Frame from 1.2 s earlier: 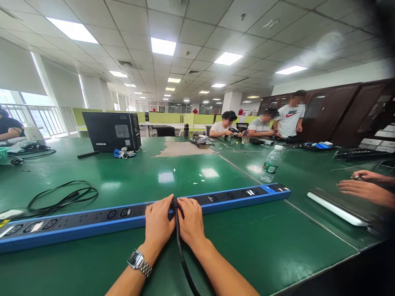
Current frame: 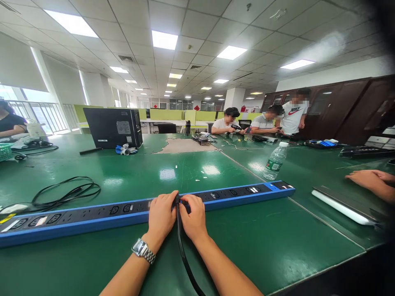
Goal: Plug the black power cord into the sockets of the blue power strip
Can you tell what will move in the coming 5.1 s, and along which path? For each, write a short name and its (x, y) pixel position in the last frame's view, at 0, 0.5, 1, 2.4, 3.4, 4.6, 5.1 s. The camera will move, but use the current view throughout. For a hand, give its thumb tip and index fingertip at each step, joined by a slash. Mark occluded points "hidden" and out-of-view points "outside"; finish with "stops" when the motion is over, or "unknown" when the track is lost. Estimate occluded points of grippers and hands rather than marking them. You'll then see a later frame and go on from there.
black power cord with plug: (180, 240) (181, 240) (182, 240) (127, 249) (127, 249) (130, 272) (157, 263)
left hand: (174, 204)/(178, 192) (173, 207)/(176, 194) (173, 206)/(177, 193) (141, 210)/(141, 199) (141, 209)/(141, 199) (141, 208)/(141, 199) (163, 200)/(162, 192)
right hand: (183, 204)/(180, 201) (185, 206)/(178, 200) (186, 205)/(180, 200) (183, 206)/(179, 204) (182, 206)/(179, 204) (184, 204)/(179, 205) (197, 200)/(196, 197)

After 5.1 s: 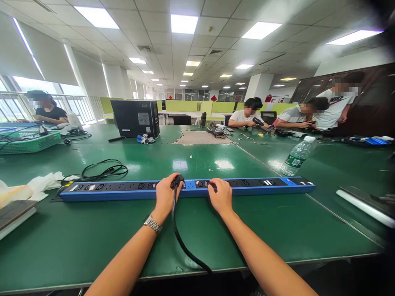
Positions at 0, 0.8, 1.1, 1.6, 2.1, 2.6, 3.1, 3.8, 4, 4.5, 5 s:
black power cord with plug: (175, 226) (196, 222) (195, 220) (197, 223) (247, 220) (235, 221) (234, 220) (233, 210) (212, 209) (204, 217) (197, 222)
left hand: (180, 181)/(179, 175) (191, 185)/(193, 177) (183, 193)/(182, 179) (181, 193)/(179, 179) stops
right hand: (210, 185)/(208, 182) (203, 189)/(205, 182) (190, 187)/(194, 182) (188, 179)/(192, 179) (224, 175)/(223, 175) (215, 179)/(214, 177) (216, 178)/(216, 178) (202, 167)/(200, 170) (190, 173)/(188, 177) (188, 177)/(187, 180) (186, 180)/(187, 182)

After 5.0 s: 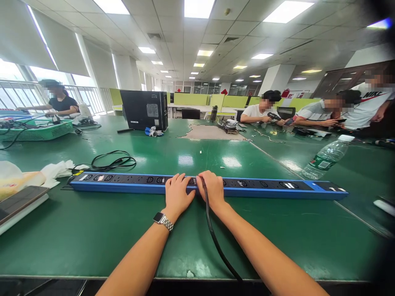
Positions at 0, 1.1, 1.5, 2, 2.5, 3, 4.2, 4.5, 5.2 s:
black power cord with plug: (209, 224) (199, 220) (147, 220) (154, 227) (162, 227) (161, 225) (225, 224) (211, 221) (209, 223)
left hand: (192, 190)/(191, 179) (200, 172)/(198, 167) (155, 165)/(153, 160) (172, 176)/(170, 172) (176, 180)/(176, 175) (172, 182)/(170, 173) (188, 182)/(188, 174) (188, 184)/(188, 175) (193, 192)/(192, 177)
right hand: (198, 177)/(198, 179) (216, 180)/(213, 177) (216, 180)/(211, 180) (216, 180)/(211, 180) (216, 180)/(212, 180) (215, 180)/(212, 180) (206, 174)/(203, 174) (200, 177)/(199, 176) (200, 180)/(199, 175)

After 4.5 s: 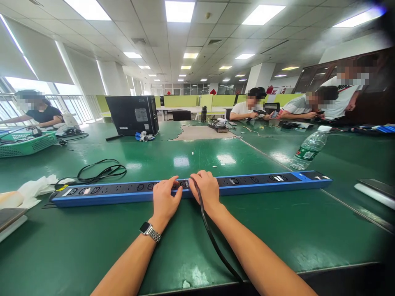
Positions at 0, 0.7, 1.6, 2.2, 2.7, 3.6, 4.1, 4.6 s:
black power cord with plug: (206, 224) (204, 225) (256, 219) (249, 220) (250, 222) (272, 216) (209, 225) (209, 223)
left hand: (180, 187)/(179, 178) (186, 195)/(184, 180) stops
right hand: (192, 179)/(191, 178) (192, 182)/(191, 178) (227, 175)/(223, 173) (225, 178)/(220, 175) (224, 181)/(223, 175) (229, 174)/(228, 176) (193, 179)/(198, 181) (192, 181)/(197, 181)

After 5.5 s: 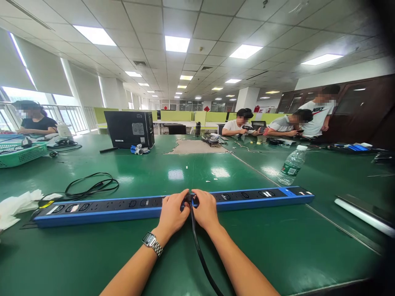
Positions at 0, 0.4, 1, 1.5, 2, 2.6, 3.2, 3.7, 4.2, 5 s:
black power cord with plug: (195, 238) (191, 238) (138, 242) (142, 245) (146, 246) (156, 240) (169, 241) (184, 242) (192, 241) (225, 235)
left hand: (184, 205)/(188, 190) (188, 196)/(189, 189) (153, 191)/(152, 187) (157, 201)/(158, 194) (158, 202)/(158, 192) (174, 194)/(172, 187) (182, 195)/(181, 192) (190, 197)/(188, 191) (185, 207)/(188, 189) (191, 206)/(185, 189)
right hand: (191, 201)/(191, 193) (193, 204)/(192, 193) (193, 205)/(191, 196) (192, 205)/(191, 197) (192, 205)/(191, 197) (192, 204)/(191, 197) (192, 204)/(191, 197) (192, 202)/(191, 196) (190, 203)/(190, 192) (212, 185)/(212, 184)

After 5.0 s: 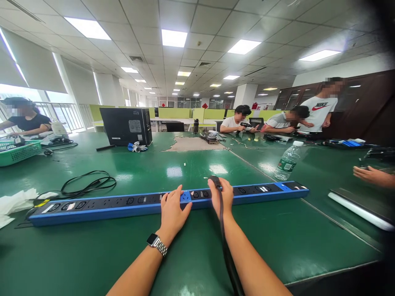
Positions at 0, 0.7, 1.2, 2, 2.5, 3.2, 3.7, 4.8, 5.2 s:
black power cord with plug: (222, 230) (238, 228) (238, 229) (246, 229) (236, 230) (240, 228) (237, 231) stops
left hand: (188, 202)/(182, 185) (188, 202)/(185, 189) (187, 202)/(185, 190) (187, 203)/(186, 191) (187, 203)/(186, 190) (187, 203)/(187, 192) stops
right hand: (209, 181)/(210, 180) (215, 187)/(214, 190) (214, 190)/(214, 190) (216, 186)/(217, 187) (205, 189)/(203, 193) (216, 187)/(216, 191) (213, 191)/(215, 190) (215, 192)/(217, 191) (215, 193)/(216, 192)

